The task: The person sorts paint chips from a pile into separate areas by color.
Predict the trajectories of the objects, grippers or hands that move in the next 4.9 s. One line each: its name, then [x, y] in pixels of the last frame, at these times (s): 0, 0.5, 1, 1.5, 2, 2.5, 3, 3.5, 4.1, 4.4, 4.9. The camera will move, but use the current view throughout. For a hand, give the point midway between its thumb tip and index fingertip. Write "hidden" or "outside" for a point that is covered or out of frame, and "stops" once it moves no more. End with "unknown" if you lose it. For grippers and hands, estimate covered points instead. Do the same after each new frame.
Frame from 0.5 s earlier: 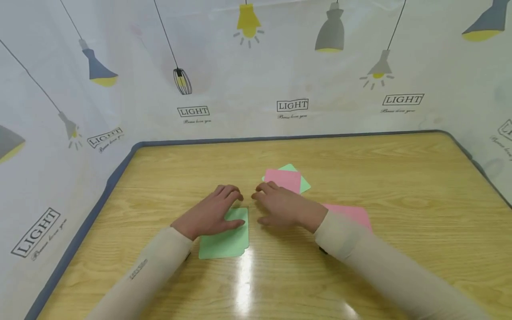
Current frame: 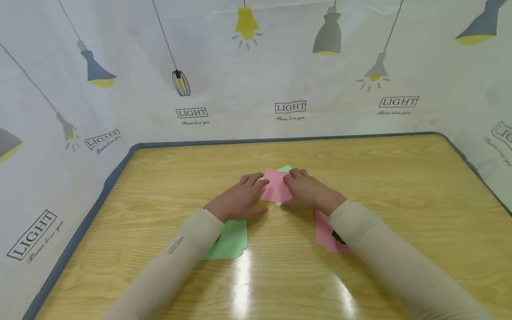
pink paint chip: [277, 187] [279, 187] [279, 188] [279, 193] [289, 194] [316, 205] [333, 220] [336, 228] [329, 227] [321, 230] [321, 230]
green paint chip: [285, 169] [285, 169] [285, 169] [285, 169] [285, 169] [285, 169] [285, 169] [285, 169] [285, 169] [285, 169] [281, 187]
left hand: [268, 194] [274, 190] [277, 189] [279, 192] [289, 196] [311, 209] [327, 225] [330, 229] [324, 221] [310, 202] [283, 186]
right hand: [282, 190] [285, 187] [282, 185] [281, 192] [294, 195] [321, 209] [334, 221] [336, 227] [334, 221] [328, 211] [303, 190]

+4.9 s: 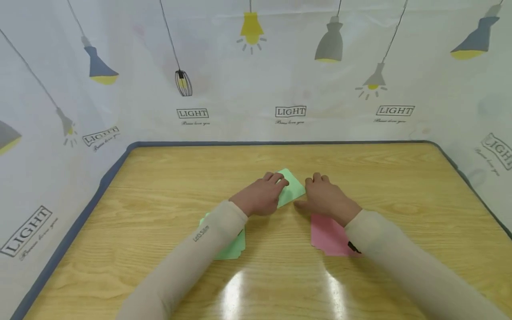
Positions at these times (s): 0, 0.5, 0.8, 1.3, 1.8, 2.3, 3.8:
green paint chip: [288, 188] [283, 184] [283, 186] [280, 183] [280, 184] [280, 189] [227, 219]
left hand: [282, 189] [281, 191] [279, 191] [274, 192] [279, 191] [280, 192] [232, 221]
right hand: [301, 192] [290, 191] [295, 191] [286, 191] [284, 188] [282, 191] [233, 219]

